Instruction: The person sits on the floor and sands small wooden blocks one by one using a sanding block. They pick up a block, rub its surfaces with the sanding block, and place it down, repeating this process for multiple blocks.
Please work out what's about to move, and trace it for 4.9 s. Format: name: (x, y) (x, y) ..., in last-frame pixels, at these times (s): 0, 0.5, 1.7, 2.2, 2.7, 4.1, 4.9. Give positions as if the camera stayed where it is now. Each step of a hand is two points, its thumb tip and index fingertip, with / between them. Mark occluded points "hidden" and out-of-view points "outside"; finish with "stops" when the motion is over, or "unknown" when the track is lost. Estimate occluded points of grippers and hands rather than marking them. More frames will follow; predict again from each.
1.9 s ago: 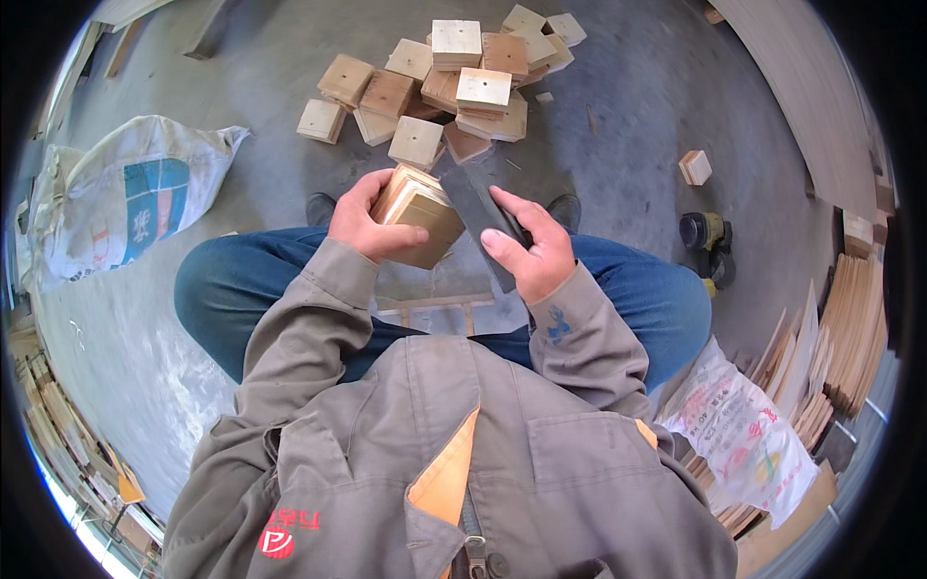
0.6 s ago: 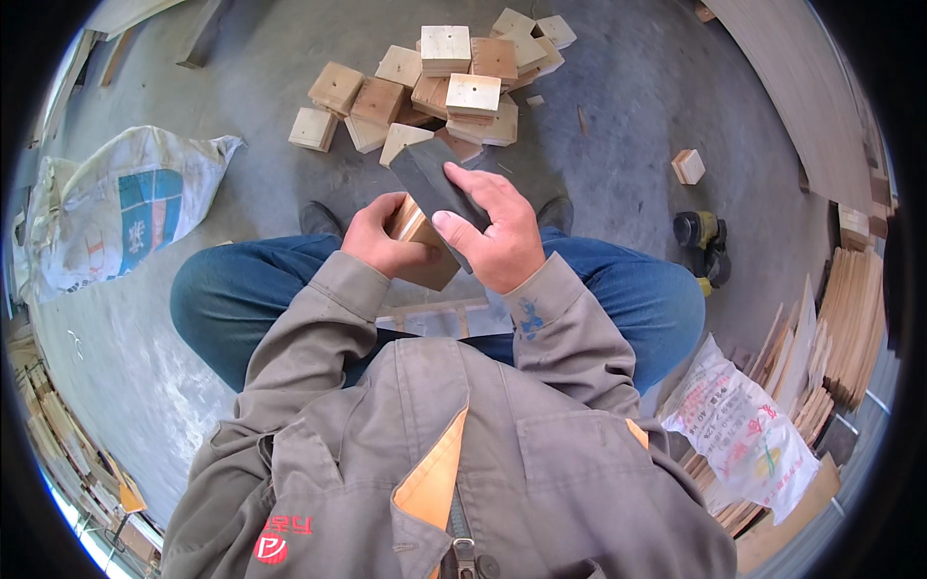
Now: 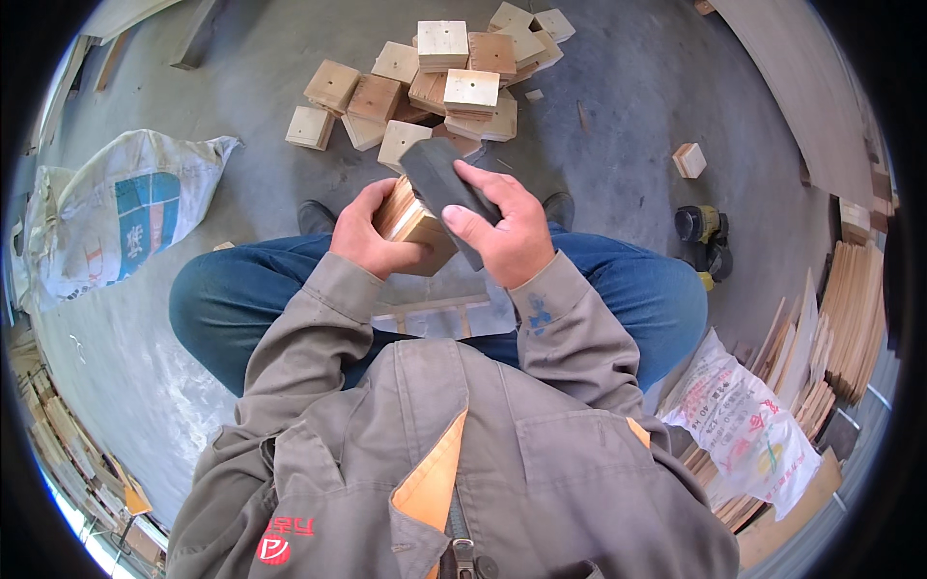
layered plywood block: (414, 227) (415, 217) (417, 215) (412, 232) (405, 201) (428, 206) (401, 197)
dark gray sanding block: (448, 195) (472, 203) (475, 200) (426, 186) (473, 193) (504, 174) (454, 189)
left hand: (423, 251)/(402, 184) (422, 243)/(396, 179) (429, 245)/(403, 180) (440, 258)/(417, 189) (427, 236)/(388, 168) (420, 214)/(407, 186) (422, 227)/(380, 170)
right hand: (455, 217)/(465, 169) (468, 219)/(479, 176) (469, 225)/(482, 176) (444, 218)/(458, 159) (469, 233)/(494, 176) (484, 194)/(512, 154) (457, 206)/(478, 163)

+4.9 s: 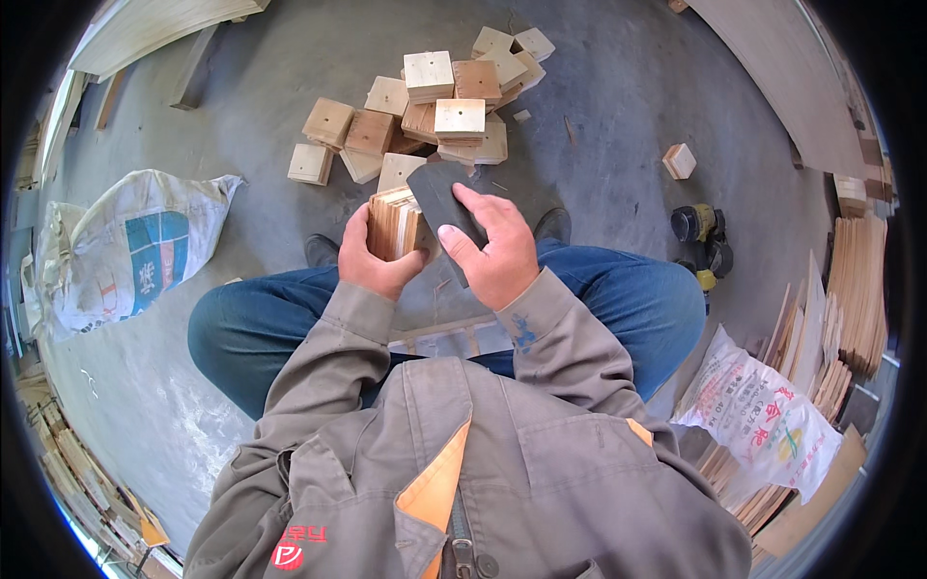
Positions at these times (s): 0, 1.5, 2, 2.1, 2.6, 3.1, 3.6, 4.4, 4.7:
layered plywood block: (400, 226) (410, 222) (410, 224) (411, 223) (410, 231) (406, 233) (414, 232) (417, 239) (403, 235)
dark gray sanding block: (448, 214) (480, 214) (480, 210) (481, 210) (472, 210) (456, 218) (494, 191) (459, 217) (438, 227)
left hand: (422, 253)/(377, 201) (419, 256)/(382, 195) (419, 257)/(381, 195) (419, 254)/(382, 193) (420, 244)/(385, 204) (421, 243)/(390, 209) (411, 236)/(393, 206) (424, 248)/(397, 214) (423, 254)/(391, 209)
right hand: (452, 229)/(468, 188) (498, 211)/(480, 189) (496, 211)/(479, 189) (498, 207)/(486, 186) (485, 212)/(474, 185) (475, 218)/(467, 190) (505, 191)/(503, 170) (468, 218)/(466, 195) (453, 232)/(456, 200)

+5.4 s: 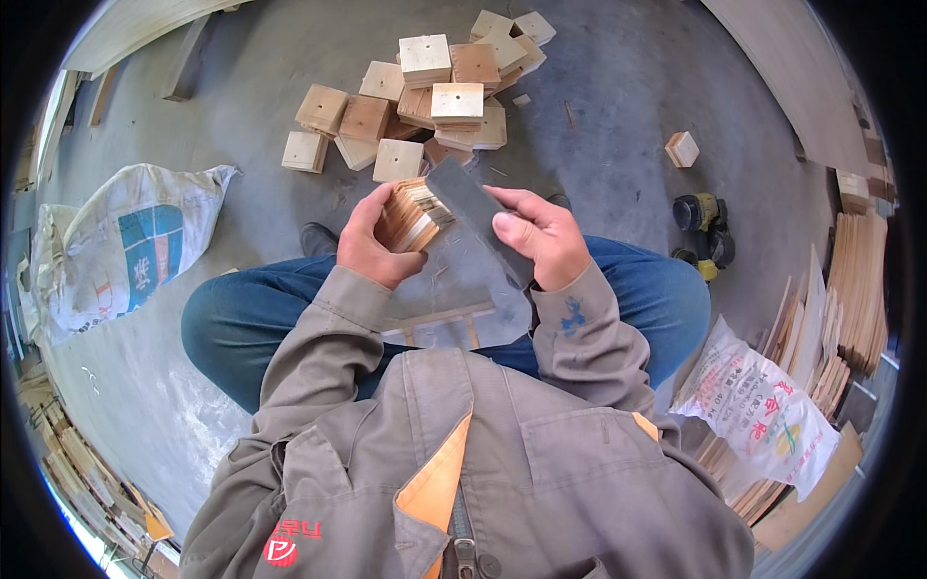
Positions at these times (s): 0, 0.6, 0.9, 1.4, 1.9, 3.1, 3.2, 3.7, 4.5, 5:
dark gray sanding block: (479, 219) (482, 229) (474, 230) (476, 208) (455, 223) (491, 208) (481, 203) (488, 190) (489, 190) (464, 206)
left hand: (418, 253)/(393, 186) (409, 259)/(393, 190) (411, 257)/(392, 188) (408, 251)/(385, 183) (409, 256)/(385, 189) (417, 262)/(397, 189) (418, 261)/(396, 189) (416, 258)/(395, 186) (372, 229)/(379, 184) (358, 208)/(380, 186)
right hand: (498, 220)/(481, 197) (497, 231)/(485, 208) (494, 234)/(481, 205) (489, 224)/(493, 185) (466, 243)/(468, 201) (487, 210)/(496, 182) (482, 211)/(489, 177) (487, 205)/(498, 172) (497, 190)/(502, 171) (476, 190)/(463, 184)

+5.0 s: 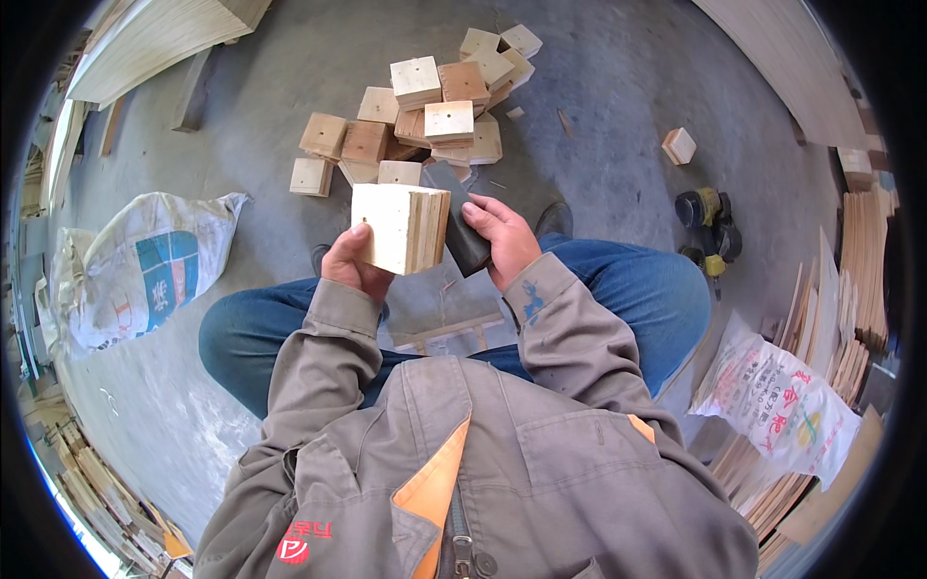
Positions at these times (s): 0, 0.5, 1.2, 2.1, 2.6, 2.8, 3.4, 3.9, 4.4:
dark gray sanding block: (459, 219) (458, 211) (457, 237) (456, 237) (450, 211) (447, 248) (459, 191) stops
left hand: (359, 226)/(380, 205) (370, 232)/(406, 204) (354, 210)/(390, 199) (361, 211)/(389, 203) (382, 216)/(401, 212) (363, 212)/(380, 207) (404, 223)/(386, 198) (398, 221)/(381, 204) (372, 212)/(362, 200)
right hand: (467, 202)/(458, 198) (472, 195)/(458, 188) (460, 240)/(461, 206) (455, 250)/(463, 211) (448, 229)/(466, 190) (442, 263)/(455, 220) (455, 209)/(471, 168) (452, 235)/(460, 190) (449, 221)/(470, 174)

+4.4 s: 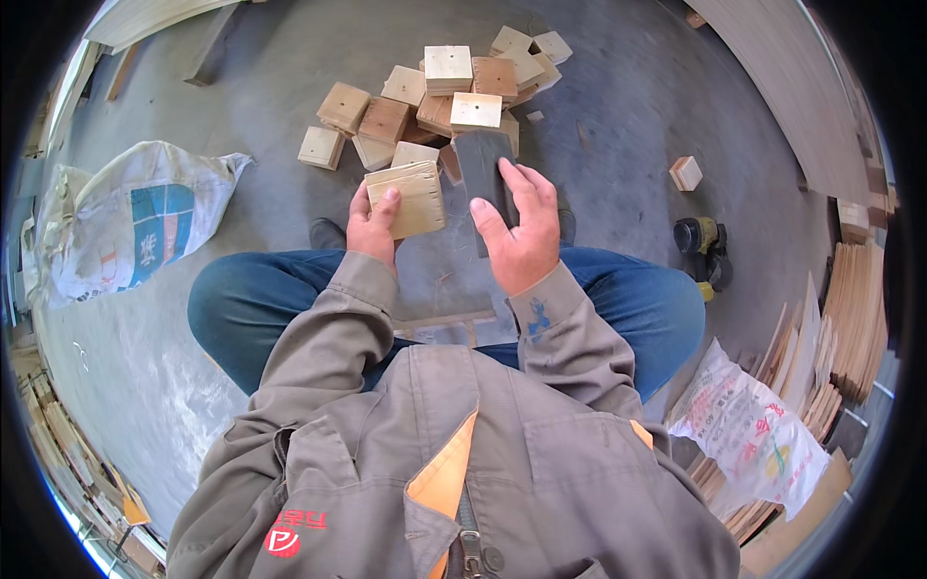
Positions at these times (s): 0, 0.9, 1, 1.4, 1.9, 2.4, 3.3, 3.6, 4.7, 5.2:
layered plywood block: (407, 200) (432, 218) (411, 207) (388, 190) (418, 198) (433, 211) (421, 202) (438, 214) (446, 216) (448, 220)
dark gray sanding block: (487, 188) (479, 189) (461, 218) (476, 220) (481, 199) (488, 194) (473, 211) (484, 191) (492, 188) (502, 182)
left hand: (391, 189)/(380, 177) (416, 204)/(399, 181) (397, 198)/(386, 183) (364, 183)/(361, 176) (400, 203)/(394, 192) (420, 218)/(424, 205) (415, 213)/(417, 201) (429, 223)/(430, 208) (437, 228)/(437, 209) (431, 228)/(443, 211)
right hand: (476, 210)/(503, 167) (472, 204)/(493, 170) (458, 233)/(479, 194) (470, 233)/(488, 197) (486, 201)/(488, 178) (491, 190)/(492, 172) (473, 215)/(484, 187) (485, 189)/(487, 172) (486, 190)/(493, 173) (500, 180)/(516, 164)

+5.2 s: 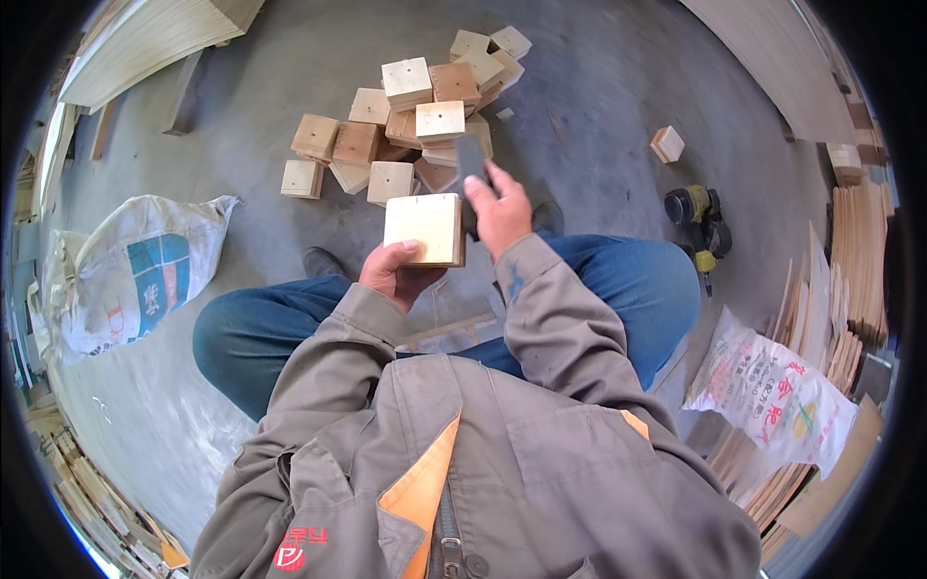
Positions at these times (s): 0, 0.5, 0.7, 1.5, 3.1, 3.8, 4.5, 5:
layered plywood block: (424, 232) (409, 220) (376, 218) (391, 221) (388, 205) (403, 205) (403, 218) (429, 221)
dark gray sanding block: (472, 185) (457, 185) (421, 225) (433, 194) (475, 189) (461, 201) (457, 209) (448, 185)
left hand: (408, 242)/(420, 223) (378, 224)/(401, 216) (353, 219)/(379, 210) (364, 224)/(392, 214) (367, 218)/(388, 216) (393, 235)/(388, 201) (416, 239)/(379, 200) (400, 226)/(367, 190)
right hand: (469, 183)/(485, 165) (450, 195)/(470, 162) (424, 257)/(430, 209) (433, 226)/(444, 184) (476, 183)/(479, 169) (471, 186)/(461, 182) (464, 197)/(458, 186) (473, 200)/(449, 194)

